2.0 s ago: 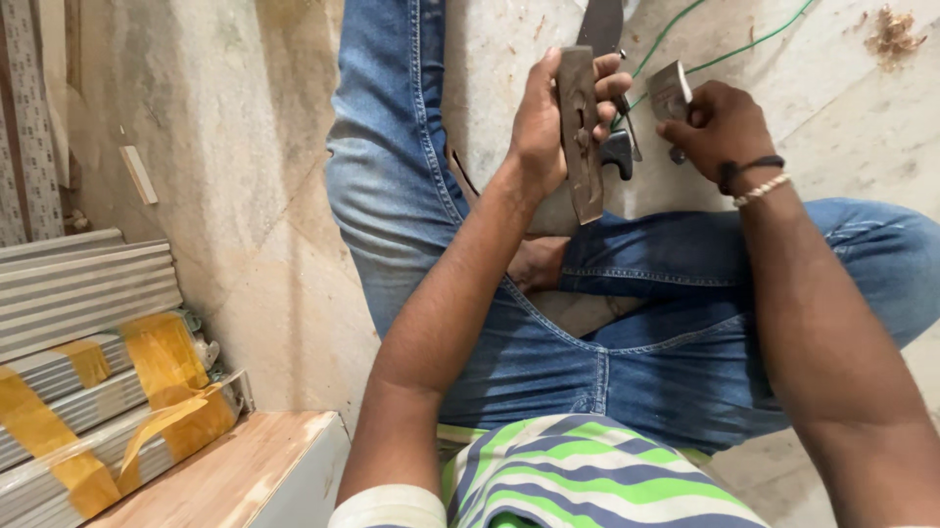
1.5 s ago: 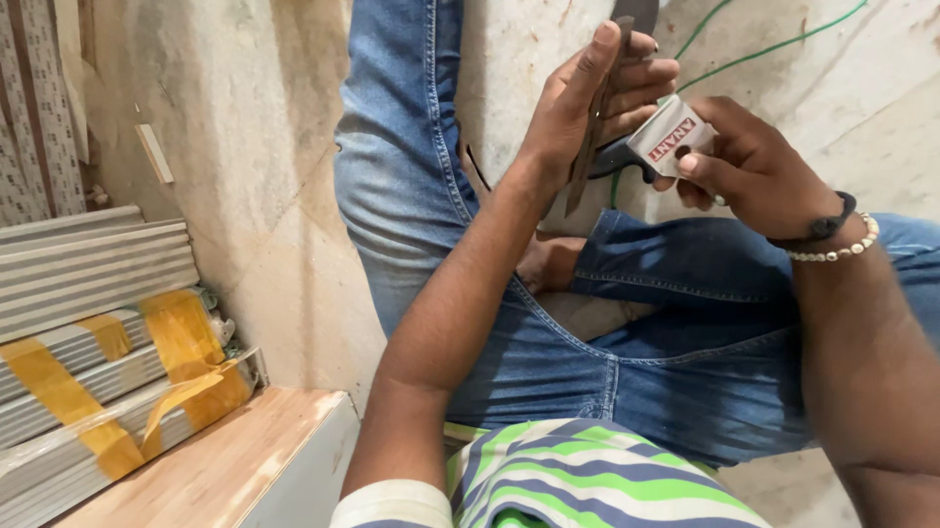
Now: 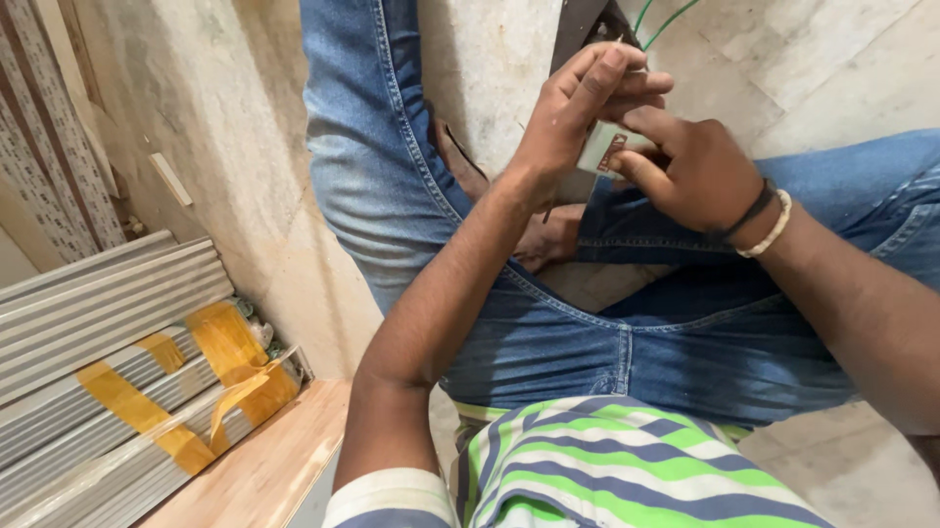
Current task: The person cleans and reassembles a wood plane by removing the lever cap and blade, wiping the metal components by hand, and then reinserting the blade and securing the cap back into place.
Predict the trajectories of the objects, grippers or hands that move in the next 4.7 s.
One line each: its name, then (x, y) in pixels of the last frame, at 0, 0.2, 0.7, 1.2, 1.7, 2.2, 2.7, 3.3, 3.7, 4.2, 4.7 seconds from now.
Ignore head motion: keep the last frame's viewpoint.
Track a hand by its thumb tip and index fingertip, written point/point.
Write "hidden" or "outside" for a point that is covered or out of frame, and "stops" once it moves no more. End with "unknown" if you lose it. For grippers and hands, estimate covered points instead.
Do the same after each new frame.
dark steel plane blade with chipbreaker: (587, 144) (588, 148) (536, 98) (555, 111) (575, 146) (582, 160) (596, 187) (623, 143) (634, 175) (638, 170) (576, 161)
silver lever cap with red label: (617, 153) (626, 163) (726, 47) (667, 110) (614, 174) (601, 210) (609, 238) hidden hidden hidden (604, 205)
left hand: (610, 60)/(643, 65) (615, 79)/(649, 80) (484, 23)/(562, 28) (509, 36)/(590, 22) (585, 70)/(629, 101) (608, 108)/(631, 137) (623, 133)/(638, 174) (654, 155)/(644, 138) (678, 199)/(643, 147) (681, 196)/(637, 140) (593, 81)/(645, 114)
right hand: (616, 162)/(612, 130) (629, 168)/(615, 155) (714, 71)/(728, 52) (660, 126)/(665, 108) (616, 185)/(617, 162) (601, 210)/(598, 212) (602, 244)/(605, 243) (614, 238)/(616, 222) (608, 232)/(601, 202) (610, 233)/(596, 183) (606, 217)/(589, 206)

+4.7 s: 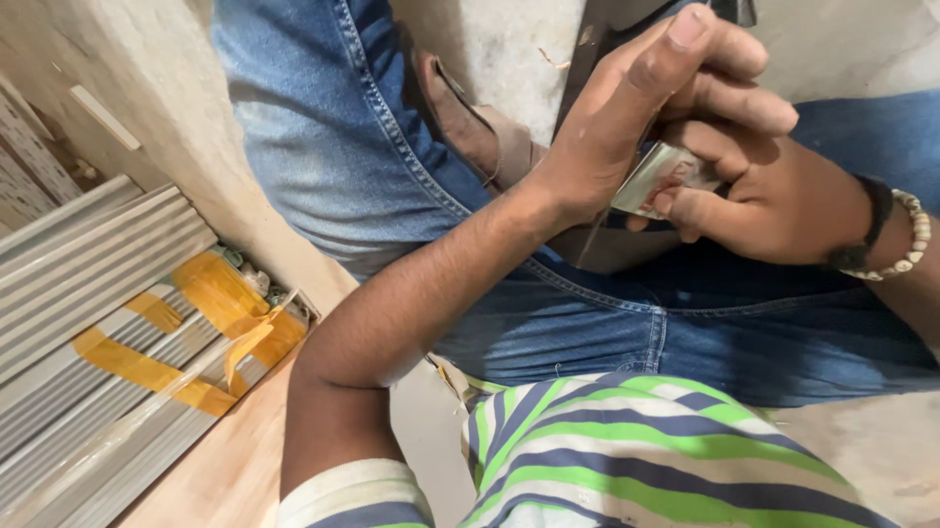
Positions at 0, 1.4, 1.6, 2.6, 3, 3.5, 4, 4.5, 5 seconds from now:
dark steel plane blade with chipbreaker: (636, 154) (618, 196) (644, 154) (639, 132) (617, 105) (642, 81) (609, 79) (562, 105) (604, 149)
silver lever cap with red label: (665, 182) (634, 197) (677, 178) (715, 121) (804, 29) (726, 41) (746, 21) (760, 81) (721, 145)
left hand: (677, 41)/(749, 65) (672, 57)/(696, 106) (655, 19)/(724, 58) outside outside outside outside outside (590, 82)/outside
right hand: (668, 202)/(643, 180) (639, 198)/(645, 195) (675, 181)/(662, 173) (725, 134)/(727, 105) (805, 34)/(796, 1) (717, 80)/(705, 16) (778, 32)/outside (785, 103)/(732, 61) (741, 184)/(707, 155)

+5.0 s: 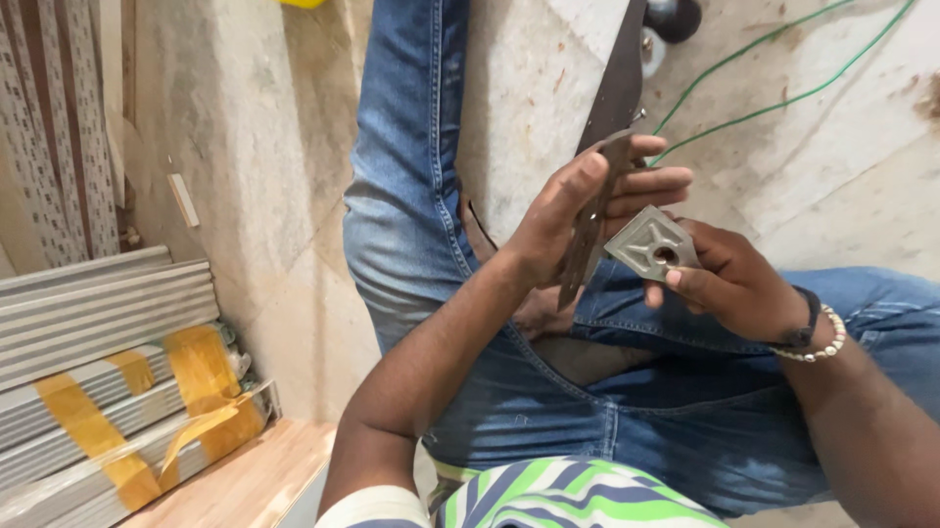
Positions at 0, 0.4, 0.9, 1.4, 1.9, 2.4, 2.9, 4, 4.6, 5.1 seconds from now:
dark steel plane blade with chipbreaker: (592, 217) (600, 229) (598, 239) (603, 235) (568, 296) (561, 324) (552, 339) (579, 307) (570, 298) (562, 233)
silver lever cap with red label: (656, 249) (644, 259) (633, 270) (633, 270) (598, 315) (594, 331) (589, 328) (585, 346) (586, 311) (644, 231)
left hand: (592, 165)/(655, 145) (620, 185)/(668, 165) (626, 194)/(671, 179) (633, 204)/(660, 191) (603, 237)/(620, 270) (594, 255)/(603, 289) (579, 263)/(585, 297) (609, 267)/(614, 283) (608, 224)/(619, 250) (519, 157)/(590, 152)
right hand: (669, 271)/(649, 258) (657, 269)/(636, 270) (646, 277)/(643, 289) (645, 277)/(645, 291) (598, 312)/(594, 325) (592, 326)/(594, 347) (582, 321)/(571, 321) (580, 339)/(573, 353) (594, 308)/(597, 301) (634, 255)/(647, 219)

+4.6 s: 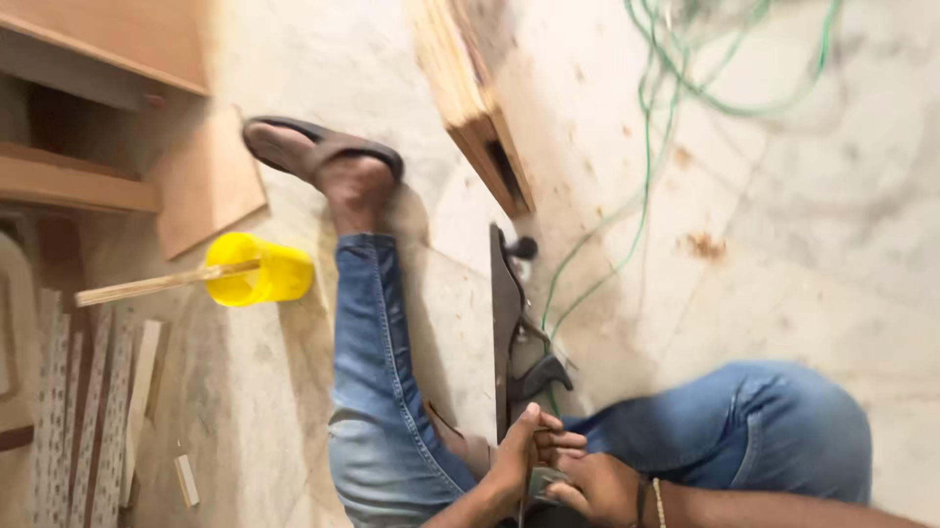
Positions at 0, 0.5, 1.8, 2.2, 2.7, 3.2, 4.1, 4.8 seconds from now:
dark steel plane blade with chipbreaker: (526, 477) (492, 421) (481, 393) (481, 394) (479, 392) (487, 407) (504, 427) (511, 439)
silver lever cap with red label: (551, 485) (555, 398) (554, 375) (556, 361) (544, 360) (546, 413) (544, 442) (545, 448)
left hand: (531, 399)/(553, 418) (438, 372)/(490, 351) (431, 363)/(483, 334) (435, 359)/(472, 335) (433, 361)/(475, 336) (461, 362)/(507, 345) (495, 378)/(536, 373) (488, 380)/(546, 397)
right hand: (555, 479)/(558, 471) (555, 420)/(554, 387) (554, 395)/(558, 380) (559, 384)/(549, 359) (559, 388)/(535, 357) (556, 430)/(547, 416) (546, 448)/(550, 449) (549, 448)/(536, 418)

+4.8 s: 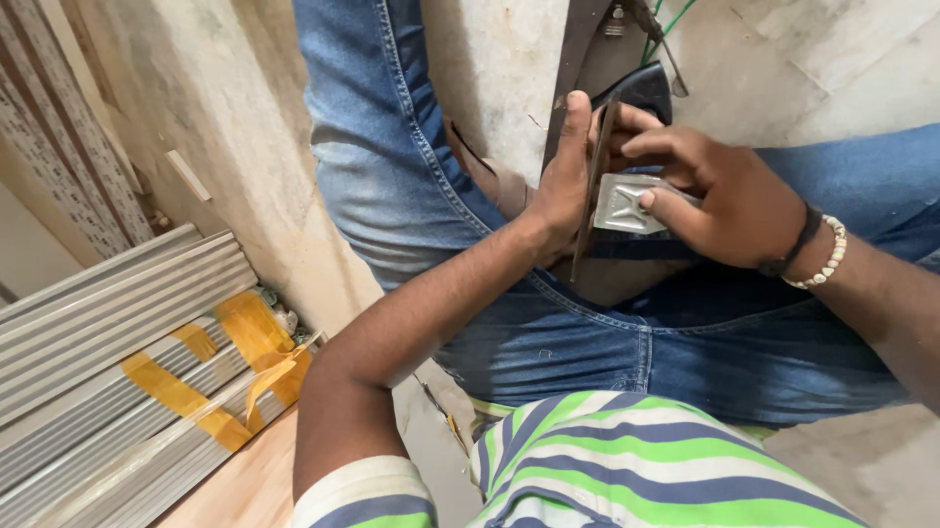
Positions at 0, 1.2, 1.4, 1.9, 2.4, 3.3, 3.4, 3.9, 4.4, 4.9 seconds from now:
dark steel plane blade with chipbreaker: (593, 188) (583, 227) (585, 228) (580, 241) (587, 242) (643, 235) (640, 260) (650, 307) (653, 294) (642, 335)
silver lever cap with red label: (639, 204) (616, 245) (615, 243) (613, 253) (611, 260) (633, 304) (634, 309) (629, 315) (623, 321) (634, 282)
left hand: (580, 95)/(661, 133) (579, 145)/(644, 191) (579, 148)/(640, 189) (576, 156)/(633, 201) (601, 173)/(634, 201) (664, 276)/(688, 221) (659, 321)/(698, 236) (653, 382)/(725, 268) (702, 302)/(725, 283) (649, 406)/(724, 327)
right hand: (646, 205)/(634, 162) (615, 240)/(602, 239) (612, 241)/(603, 239) (613, 254)/(604, 236) (612, 261)/(606, 250) (635, 291)/(618, 306) (642, 289)/(627, 313) (657, 292)/(664, 324) (654, 278)/(663, 310) (658, 281)/(659, 313)

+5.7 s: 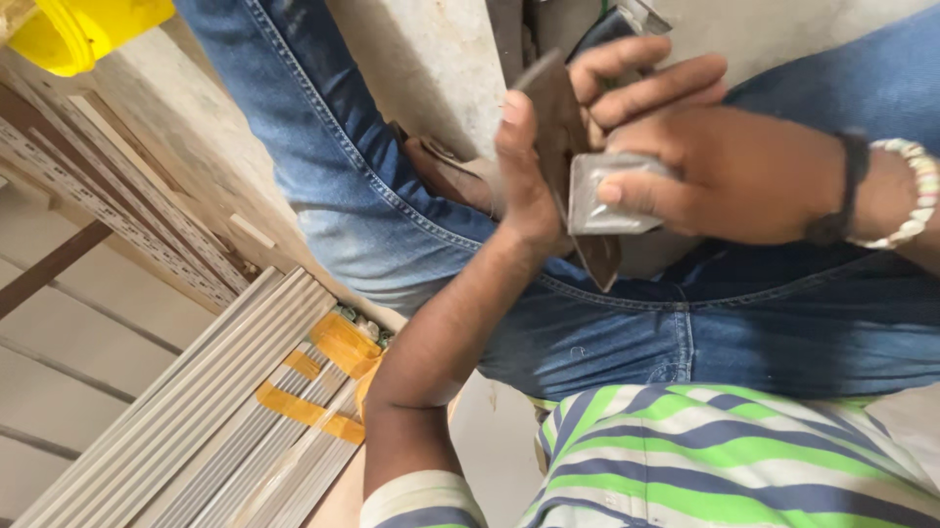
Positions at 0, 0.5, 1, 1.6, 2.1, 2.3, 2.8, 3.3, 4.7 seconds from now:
dark steel plane blade with chipbreaker: (568, 169) (561, 163) (566, 167) (564, 172) (564, 177) (564, 178) (572, 202) (575, 240) outside
silver lever cap with red label: (617, 192) (611, 178) (619, 177) (619, 172) (621, 176) (619, 182) (619, 198) (616, 242) outside
left hand: (498, 109)/(643, 67) (533, 69)/(650, 87) (540, 71)/(652, 87) (549, 67)/(648, 86) (545, 68)/(645, 92) (544, 66)/(645, 94) (559, 92)/(649, 116) (575, 165)/(639, 142) outside
right hand: (619, 198)/(623, 192) (617, 188)/(623, 148) (614, 186)/(623, 159) (618, 183)/(622, 157) (615, 185)/(623, 159) (611, 189)/(616, 159) (617, 205)/(621, 175) (596, 237)/(607, 230) outside

